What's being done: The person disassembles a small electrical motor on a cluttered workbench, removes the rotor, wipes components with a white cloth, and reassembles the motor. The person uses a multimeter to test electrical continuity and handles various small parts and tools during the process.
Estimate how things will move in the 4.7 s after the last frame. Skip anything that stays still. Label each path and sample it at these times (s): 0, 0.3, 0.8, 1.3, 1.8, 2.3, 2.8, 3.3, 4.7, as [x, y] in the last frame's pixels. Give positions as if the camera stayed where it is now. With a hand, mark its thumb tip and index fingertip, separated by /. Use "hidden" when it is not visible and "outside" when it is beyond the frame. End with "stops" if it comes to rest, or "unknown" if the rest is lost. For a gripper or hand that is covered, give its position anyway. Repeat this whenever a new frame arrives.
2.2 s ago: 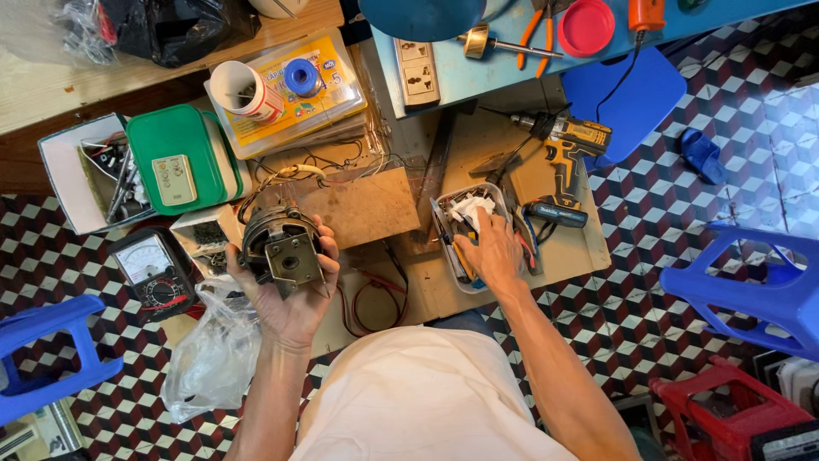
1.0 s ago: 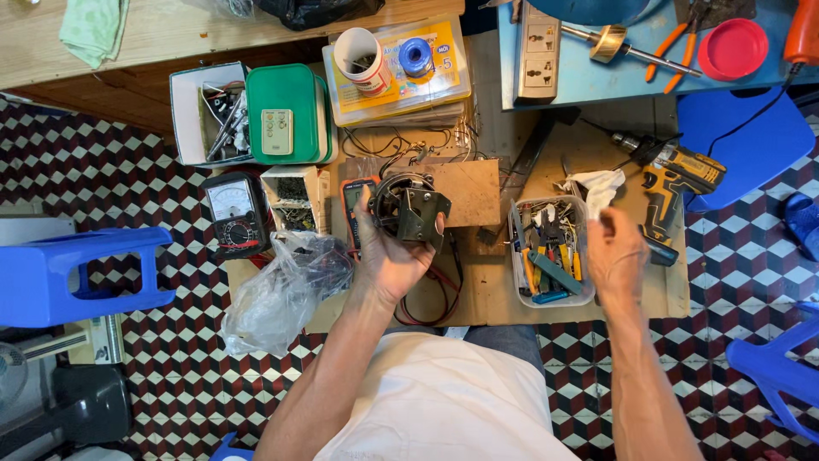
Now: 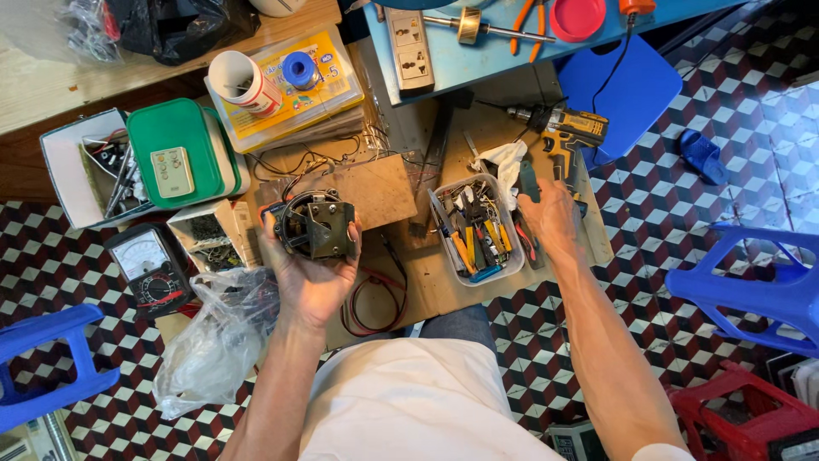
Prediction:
small electric motor: [314, 227] [320, 227] [340, 237] [361, 250] [373, 255] [364, 236] [334, 207] [339, 207] [340, 209]
yellow-handled wire stripper: [480, 222] [480, 222] [474, 216] [467, 220] [471, 217] [474, 216] [528, 219] [537, 223] [537, 223]
left hand: [263, 218]/[322, 200] [271, 215]/[320, 201] [297, 227]/[336, 212] [394, 278]/[394, 251] [420, 297]/[349, 212] [395, 255]/[382, 228] [321, 203]/[332, 195] stops
right hand: [521, 197]/[533, 192] [511, 196]/[525, 181] [466, 237]/[484, 211] [465, 241]/[483, 213] [468, 237]/[488, 213] [469, 234]/[491, 211] [516, 231]/[535, 206] [501, 255]/[512, 241] [481, 251]/[490, 238]

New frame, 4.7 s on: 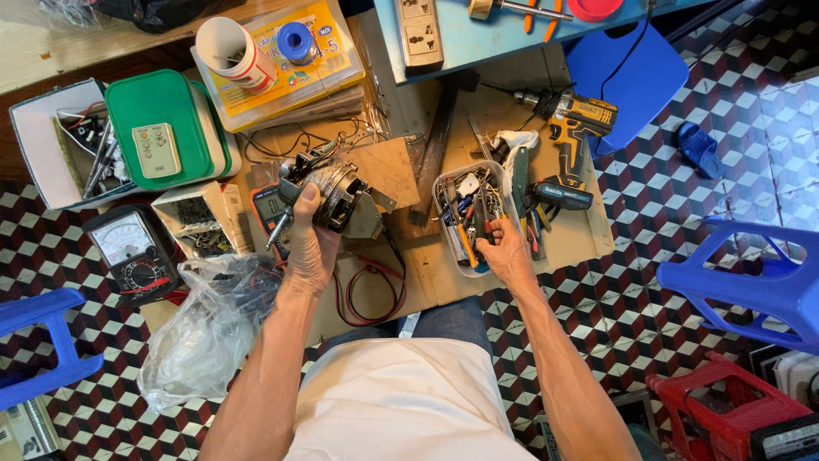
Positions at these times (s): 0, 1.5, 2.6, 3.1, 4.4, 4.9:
orange-handled knife: [461, 234] [467, 219] [523, 163] stops
flat grey metal file: [481, 218] [529, 194] hidden hidden hidden hidden
white plastic adapter with wires: hidden [467, 228] [467, 228] [472, 212] [505, 206] [525, 161]
left hand: [311, 191]/[326, 179] [315, 191]/[327, 180] [312, 191]/[329, 181] [313, 193]/[329, 183] [316, 189]/[333, 182] [329, 173]/[332, 173]
right hand: [478, 241]/[488, 228] [463, 239]/[468, 234] [487, 217]/[507, 205] [466, 221]/[483, 207] [492, 214]/[496, 218] [515, 174]/[538, 160]

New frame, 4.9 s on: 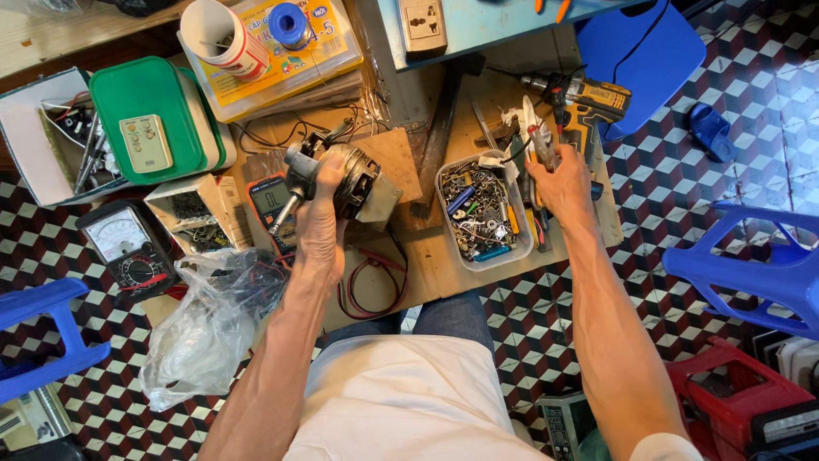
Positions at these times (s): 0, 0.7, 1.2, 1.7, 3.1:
small electric motor: [343, 179] [344, 174] [350, 164] stops
white plastic adapter with wires: [543, 150] [549, 196] stops
left hand: [335, 168]/[338, 166] [353, 165]/[359, 167] [373, 150]/[363, 170] [371, 151]/[359, 167] [371, 149]/[369, 166]
right hand: [531, 164]/[555, 148] [498, 211]/[499, 204] [503, 239]/[499, 236] [502, 224]/[502, 214] [509, 228]/[508, 227]

